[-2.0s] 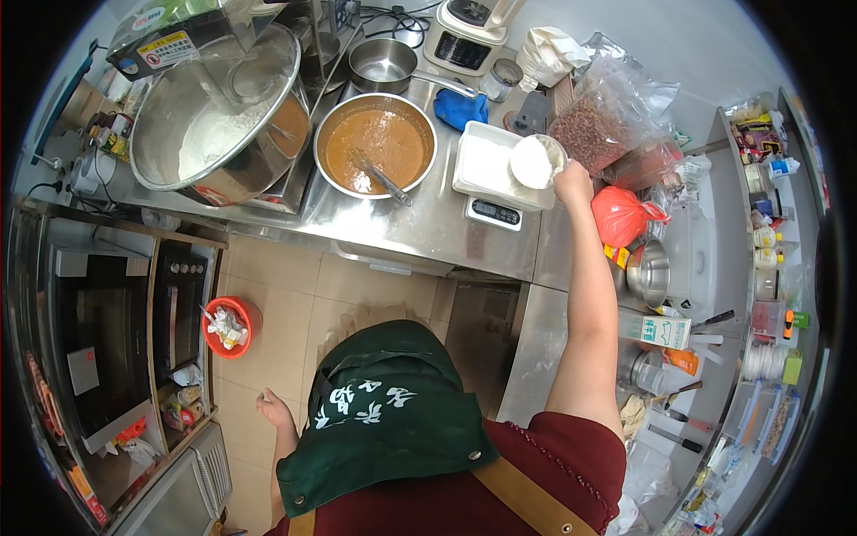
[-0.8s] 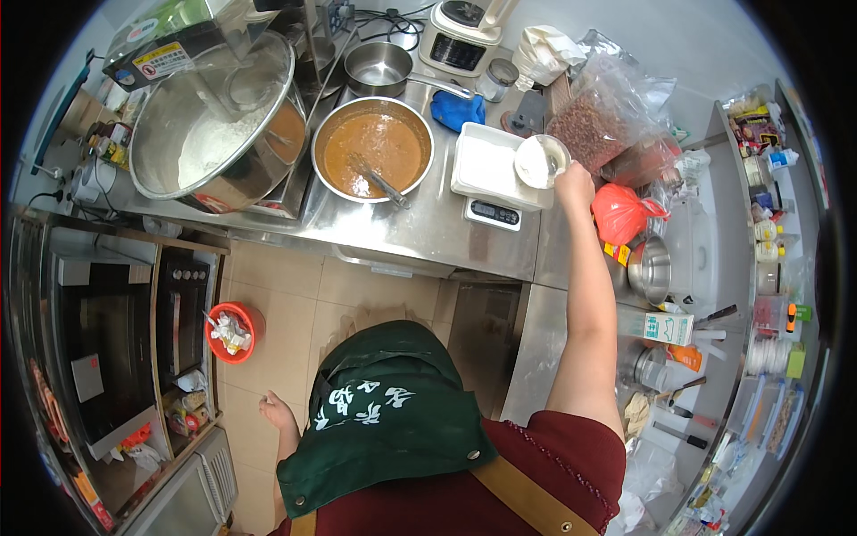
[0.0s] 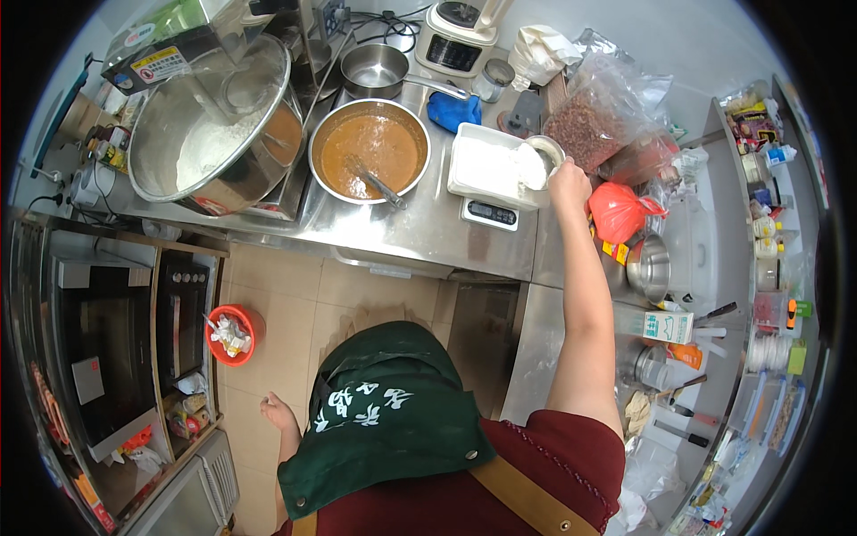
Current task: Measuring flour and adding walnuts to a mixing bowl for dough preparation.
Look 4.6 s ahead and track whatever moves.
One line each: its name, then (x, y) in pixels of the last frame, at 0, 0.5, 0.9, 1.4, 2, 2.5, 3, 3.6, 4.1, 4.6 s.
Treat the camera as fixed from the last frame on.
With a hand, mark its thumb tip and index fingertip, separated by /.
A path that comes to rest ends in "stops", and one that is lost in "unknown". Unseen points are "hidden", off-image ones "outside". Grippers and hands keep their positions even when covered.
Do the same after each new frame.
clear measuring cup: (538, 162) (542, 159) (543, 159) (539, 159) (538, 153) (524, 164) (531, 158) (544, 155) (530, 174) (403, 282)
left hand: (270, 392)/(265, 399) (270, 393)/(264, 400) (271, 394)/(266, 400) (271, 394)/(266, 401) (271, 396)/(266, 402) (275, 400)/(270, 407) (274, 397)/(270, 405) (271, 394)/(267, 403) (275, 394)/(270, 401) (289, 407)/(284, 414)
right hand: (563, 170)/(565, 168) (568, 173)/(569, 169) (568, 171)/(570, 168) (566, 170)/(567, 167) (562, 166)/(561, 164) (546, 167)/(550, 165) (546, 172)/(541, 176) (560, 171)/(554, 174) (551, 184)/(546, 189) (426, 281)/(422, 285)

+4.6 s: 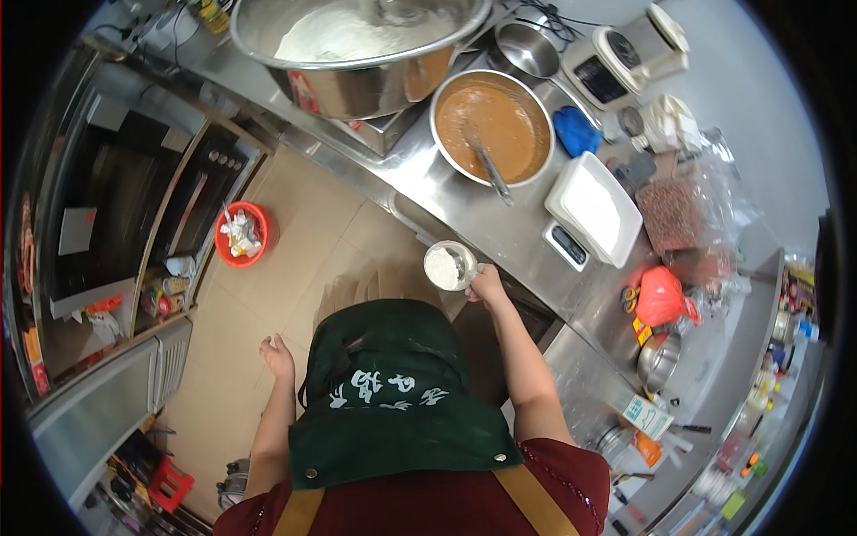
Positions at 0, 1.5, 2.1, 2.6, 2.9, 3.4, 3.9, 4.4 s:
white rectangular plastic tub: (593, 209) (593, 209) (593, 209) (595, 210) (591, 237) (530, 219) (292, 11) outside
left hand: (276, 335)/(267, 338) (284, 265)/(279, 265) (339, 262)/(332, 261) (352, 265)/(344, 260) (454, 279)/(444, 235) (418, 316)/(363, 127) (155, 61)/outside outside
right hand: (472, 275)/(466, 277) (513, 326)/(519, 326) (612, 261)/(605, 257) (611, 243)/(599, 238) (617, 268)/(601, 261) (625, 232)/(580, 218) (383, 162)/(525, 28) (382, 64)/outside

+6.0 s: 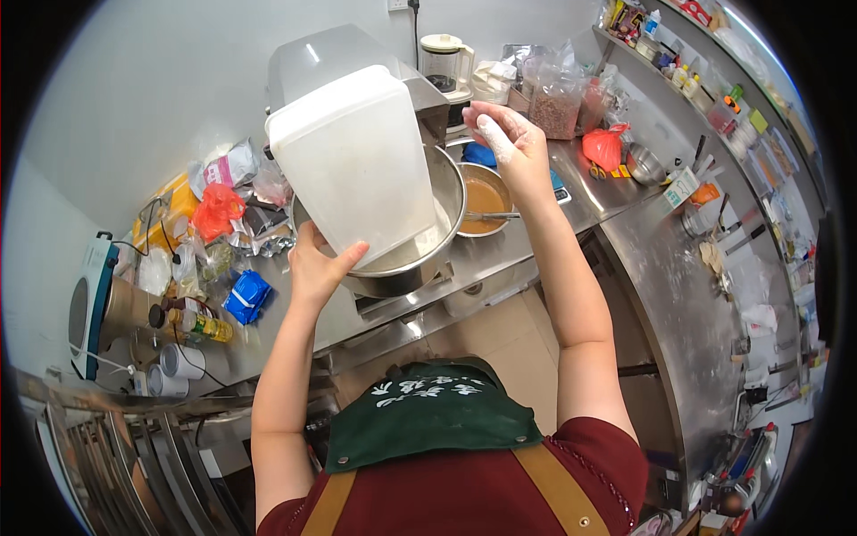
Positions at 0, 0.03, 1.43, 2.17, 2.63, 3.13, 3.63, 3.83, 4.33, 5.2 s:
white rectangular plastic tub: (356, 167) (356, 167) (324, 140) (338, 163) (321, 201) (316, 211) (315, 223) (310, 225) (311, 246) (561, 175)
left hand: (363, 246)/(326, 222) (364, 245)/(325, 222) (348, 206)/(323, 210) (381, 217)/(367, 228) (380, 217)/(386, 234) (378, 211)/(380, 226) (362, 211)/(365, 221) (351, 217)/(353, 224) (330, 245)/(336, 239) (549, 198)/(543, 193)
right hand: (480, 121)/(472, 109) (481, 120)/(472, 106) (454, 110)/(450, 93) (453, 108)/(455, 84) (427, 98)/(419, 66) (401, 125)/(398, 92) (386, 190)/(369, 174) (379, 167)/(369, 147) (433, 229)/(420, 199) (578, 400)/(579, 399)

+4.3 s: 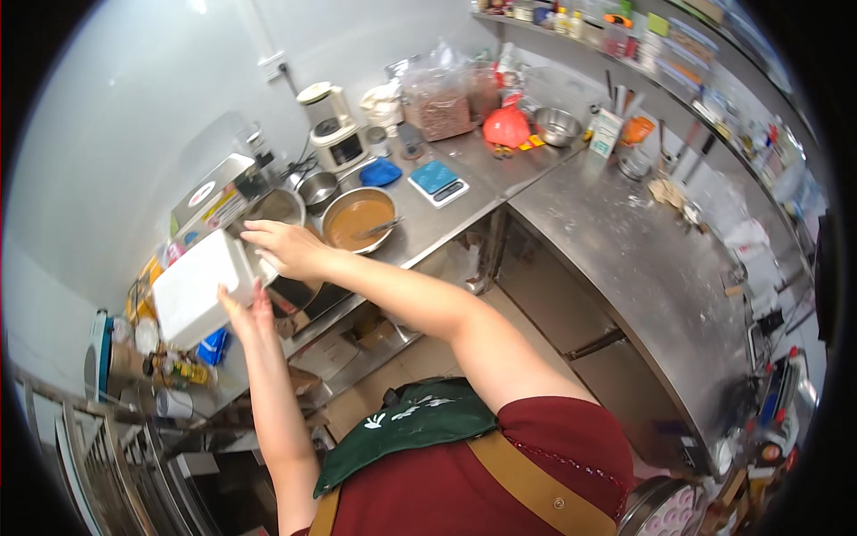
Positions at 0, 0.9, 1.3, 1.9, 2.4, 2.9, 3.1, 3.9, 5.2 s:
white rectangular plastic tub: (209, 285) (439, 165) stops
left hand: (218, 282)/(234, 277) (433, 191)/(425, 188) (424, 188)/(422, 183) (430, 198)/(417, 182) (407, 214)/(402, 206) (384, 234)/(376, 227) (377, 256)/(368, 250) (376, 308)/(373, 309) (376, 271)/(382, 271)
right hand: (264, 253)/(248, 235) (542, 385)/(546, 384) (557, 317)/(562, 320) (519, 204)/(518, 199) (492, 181)/(489, 175) (497, 187)/(494, 182) (480, 198)/(475, 193) (383, 245)/(372, 235) (401, 206)/(397, 210)

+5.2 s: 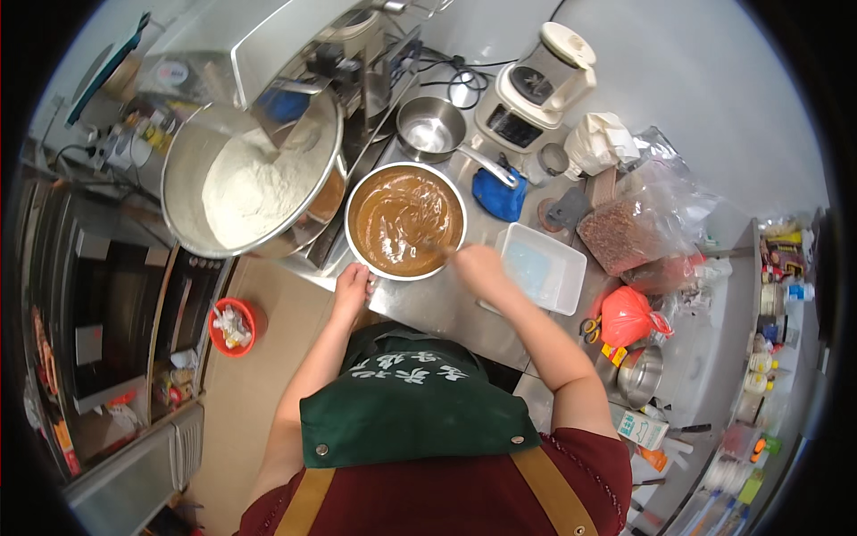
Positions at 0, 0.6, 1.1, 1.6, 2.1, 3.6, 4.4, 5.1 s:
metal whisk: (434, 241) (420, 248) stops
clear walnut box with blue clips: (725, 533) (725, 533) (725, 533) (723, 529) (728, 518) (514, 471) (507, 476) (514, 486)
clear lid with blue rim: hidden hidden hidden hidden (736, 524) (518, 488) (517, 491) outside
left hand: (366, 268)/(371, 273) (370, 291)/(370, 306) (415, 316)/(405, 324) (471, 344)/(459, 346) (494, 371)/(483, 370) (542, 449)/(532, 448) (530, 448)/(531, 440) (533, 462)/(539, 452)
right hand: (455, 260)/(449, 254) (427, 273)/(442, 248) (552, 447)/(554, 451) unknown

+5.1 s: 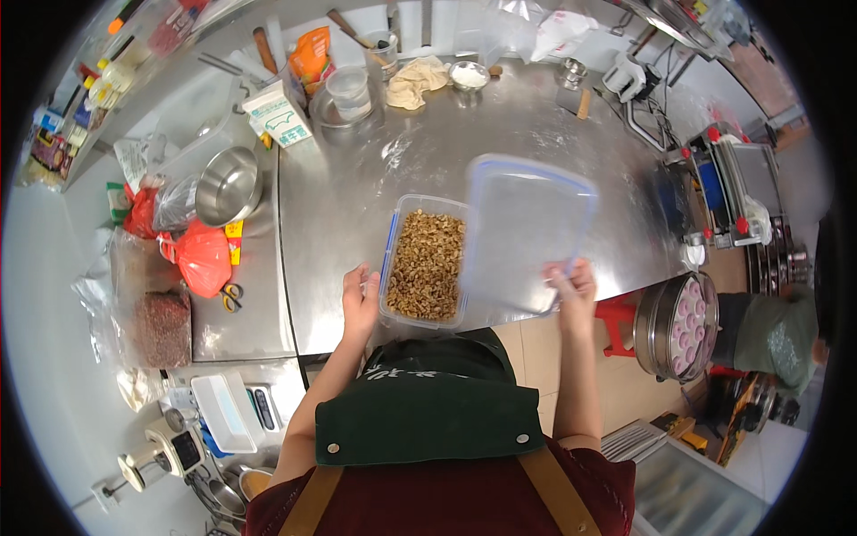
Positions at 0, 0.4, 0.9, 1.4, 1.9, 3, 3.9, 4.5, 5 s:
clear walnut box with blue clips: (428, 263) (429, 262) (360, 313) (331, 414) (343, 492) (338, 496) (329, 479) (306, 472) (319, 479)
clear lid with blue rim: (528, 234) (542, 223) (503, 242) (503, 242) hidden hidden hidden hidden hidden
handful of walnuts: hidden hidden hidden hidden hidden hidden hidden (266, 478) (238, 399)
left hand: (376, 278)/(368, 266) (393, 303)/(393, 294) (374, 372)/(361, 359) (380, 446)/(364, 437) (404, 507)/(383, 506) (395, 495)/(386, 497) (392, 480)/(379, 483) (367, 481)/(355, 482) (382, 483)/(369, 485)
right hand: (555, 270)/(562, 265) (546, 260)/(539, 242) (374, 329)/(341, 303) (354, 431)/(313, 421) (281, 372)/(269, 374) (306, 473)/(297, 476) (351, 482)/(346, 490) (270, 487)/(270, 490) (236, 412)/(232, 411)

